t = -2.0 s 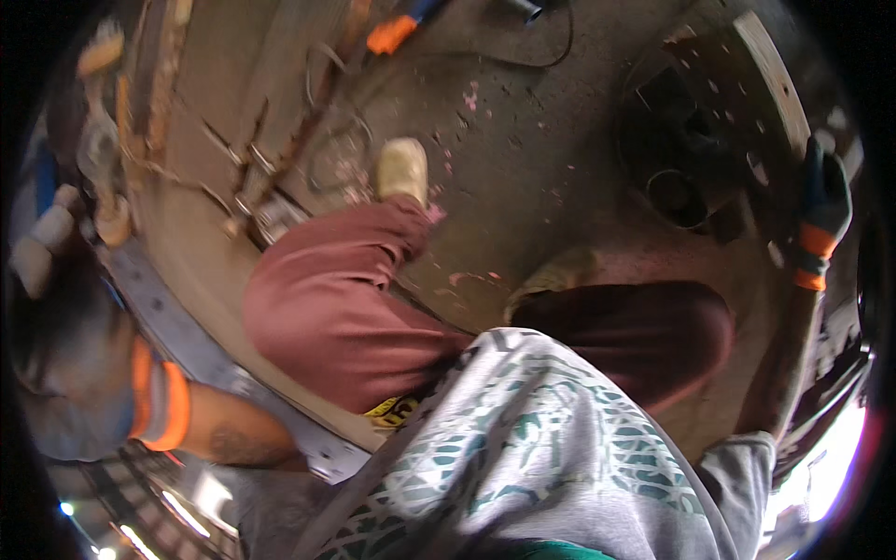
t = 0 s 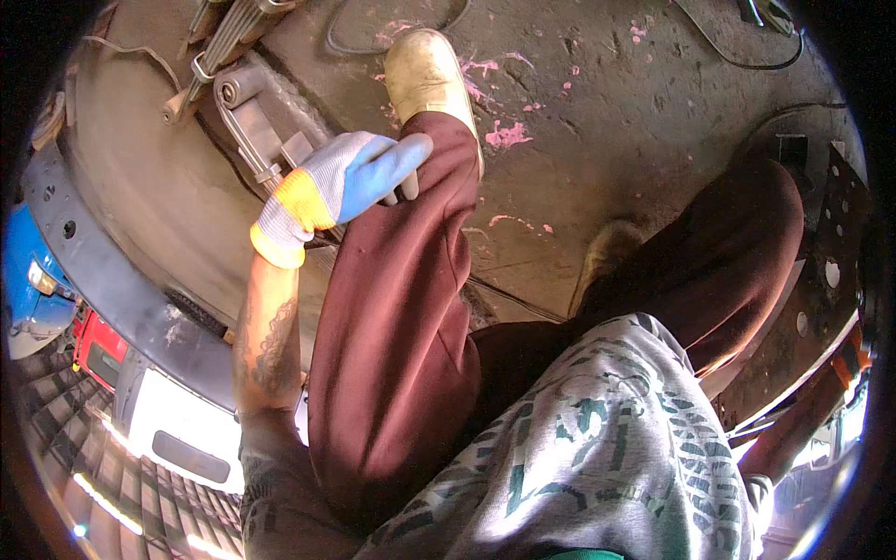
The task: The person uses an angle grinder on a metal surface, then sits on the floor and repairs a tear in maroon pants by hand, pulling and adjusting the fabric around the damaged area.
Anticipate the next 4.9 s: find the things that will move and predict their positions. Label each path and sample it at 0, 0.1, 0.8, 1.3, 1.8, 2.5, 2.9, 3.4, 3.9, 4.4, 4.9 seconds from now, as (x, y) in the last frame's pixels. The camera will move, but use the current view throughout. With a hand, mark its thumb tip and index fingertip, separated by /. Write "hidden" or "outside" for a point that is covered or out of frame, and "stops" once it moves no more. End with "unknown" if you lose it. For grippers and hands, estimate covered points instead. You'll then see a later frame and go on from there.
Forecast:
left hand: (432, 150)/(409, 178) (427, 139)/(408, 176) (443, 187)/(425, 195) (433, 193)/(420, 198) (427, 160)/(434, 177) (454, 154)/(461, 166) (450, 149)/(458, 164) (461, 154)/(465, 163) (456, 150)/(462, 164) (449, 147)/(443, 169) (404, 195)/(400, 208)

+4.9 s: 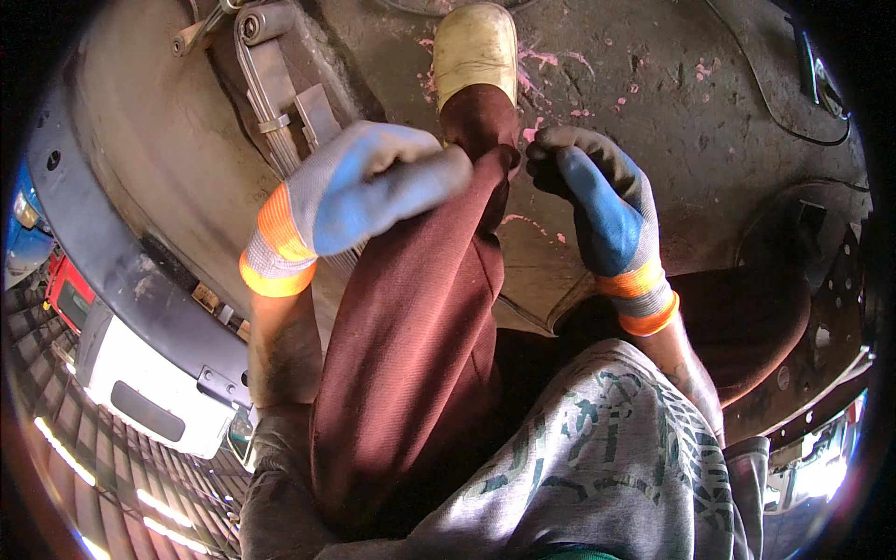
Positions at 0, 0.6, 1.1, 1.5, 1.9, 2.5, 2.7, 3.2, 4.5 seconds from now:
left hand: (449, 179)/(435, 192) (465, 186)/(473, 190) (489, 189)/(492, 186) (494, 184)/(496, 176) (478, 202)/(483, 189) (500, 190)/(506, 185) (504, 174)/(511, 177) (496, 157)/(509, 162) (383, 265)/(375, 273)
right hand: (571, 156)/(542, 138) (527, 192)/(514, 164) (527, 174)/(520, 164) (605, 153)/(557, 134) (615, 145)/(607, 123) (519, 194)/(524, 166) (534, 175)/(539, 165) (641, 133)/(603, 136) (529, 373)/(517, 363)

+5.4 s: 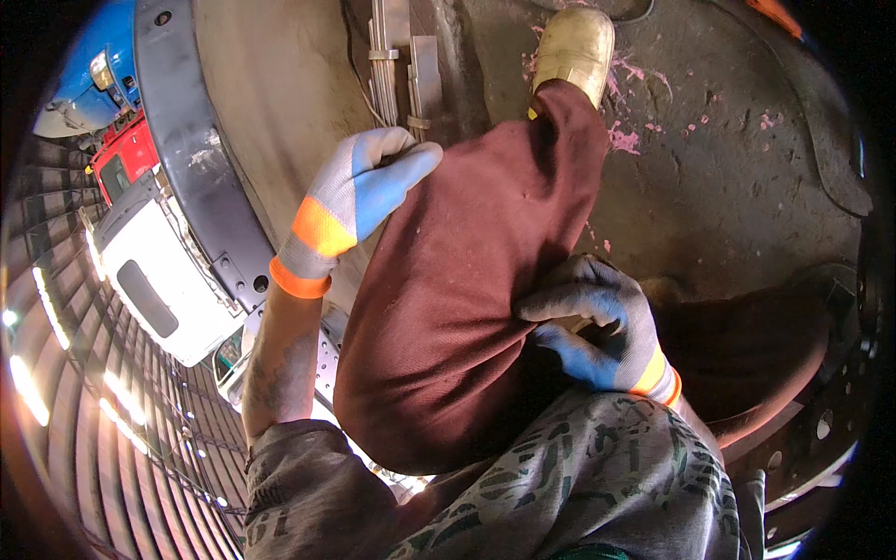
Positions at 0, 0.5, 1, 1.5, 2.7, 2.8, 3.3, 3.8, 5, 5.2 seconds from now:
left hand: (432, 154)/(409, 174) (444, 149)/(422, 168) (450, 149)/(430, 162) (462, 150)/(439, 163) (462, 118)/(444, 145) (462, 115)/(448, 142) (413, 134)/(410, 151) (438, 98)/(432, 108) (496, 131)/(517, 131) (500, 155)/(509, 146)
right hand: (542, 335)/(529, 312) (573, 268)/(553, 256) (506, 259)/(476, 234) (478, 270)/(471, 245) (808, 205)/(801, 202) (787, 202)/(783, 179) (768, 184)/(759, 153) (773, 154)/(746, 125) (571, 170)/(563, 153) (555, 175)/(549, 155)

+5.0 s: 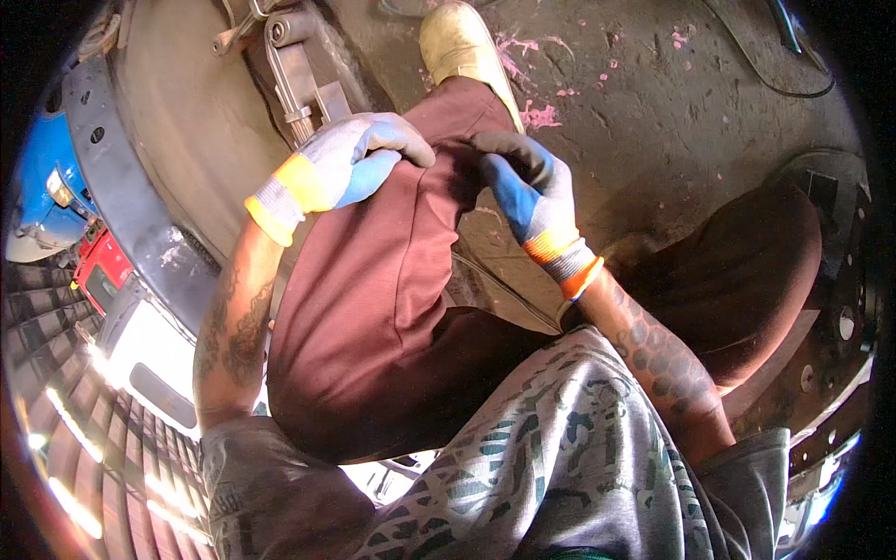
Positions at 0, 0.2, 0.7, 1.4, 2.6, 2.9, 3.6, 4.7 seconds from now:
left hand: (399, 156)/(420, 148) (411, 177)/(420, 164) (404, 196)/(430, 159) (398, 194)/(426, 155) (389, 152)/(398, 109) (403, 96)/(401, 73) (427, 109)/(427, 96) (475, 75)/(463, 68)
right hand: (486, 165)/(474, 151) (473, 175)/(462, 158) (453, 182)/(455, 166) (464, 173)/(458, 160) (624, 92)/(616, 102) (512, 149)/(520, 127) (503, 152)/(506, 140) (527, 138)/(539, 145)

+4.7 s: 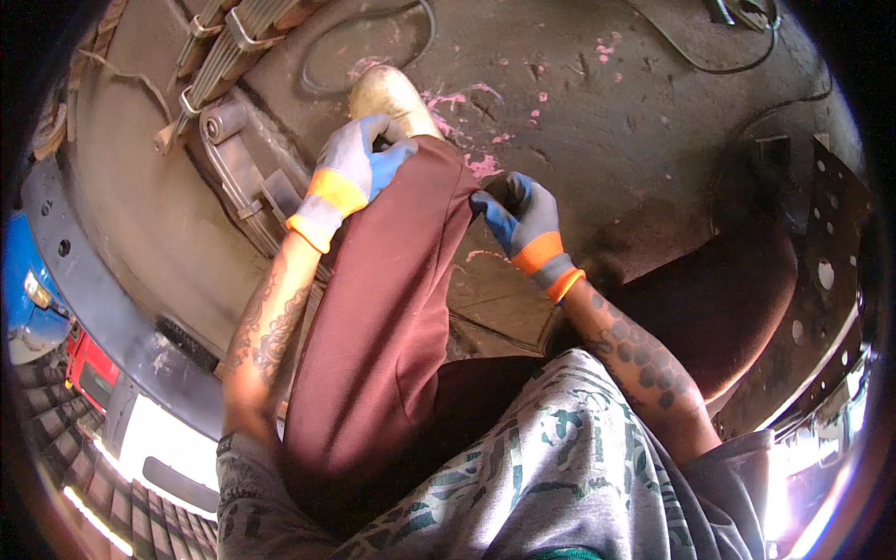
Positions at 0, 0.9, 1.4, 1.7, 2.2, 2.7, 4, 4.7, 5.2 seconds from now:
left hand: (406, 148)/(393, 142) (378, 163)/(389, 135) (334, 210)/(304, 214) (303, 262)/(277, 258) (244, 271)/(229, 272) (278, 329)/(266, 321) (390, 280)/(383, 230) (410, 229)/(412, 222) (414, 233)/(417, 218)
right hand: (470, 198)/(484, 200) (461, 265)/(462, 267) (486, 366)/(483, 364) (723, 142)/(676, 113) (771, 120)/(724, 79) (775, 118)/(730, 72) (417, 247)/(413, 247) (446, 229)/(440, 221) (437, 231)/(439, 210)

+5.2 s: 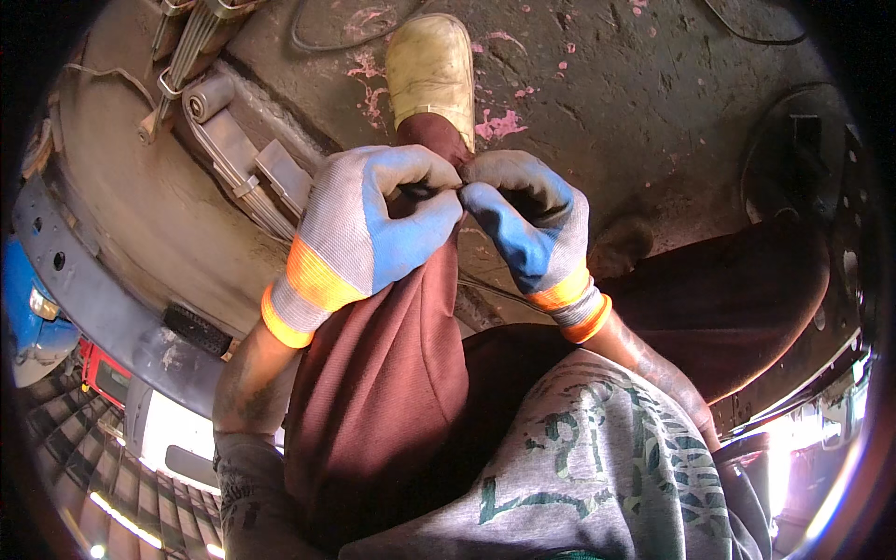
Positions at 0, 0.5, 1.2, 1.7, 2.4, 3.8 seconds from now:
left hand: (440, 202)/(442, 183) (449, 194)/(446, 186) (400, 182)/(404, 174) (387, 194)/(386, 178) (351, 316)/(304, 316) (225, 345)/(219, 327)
right hand: (466, 199)/(468, 174) (554, 139)/(523, 143) (649, 137)/(630, 131) (702, 107)/(641, 68) (839, 188)/(819, 134) unknown

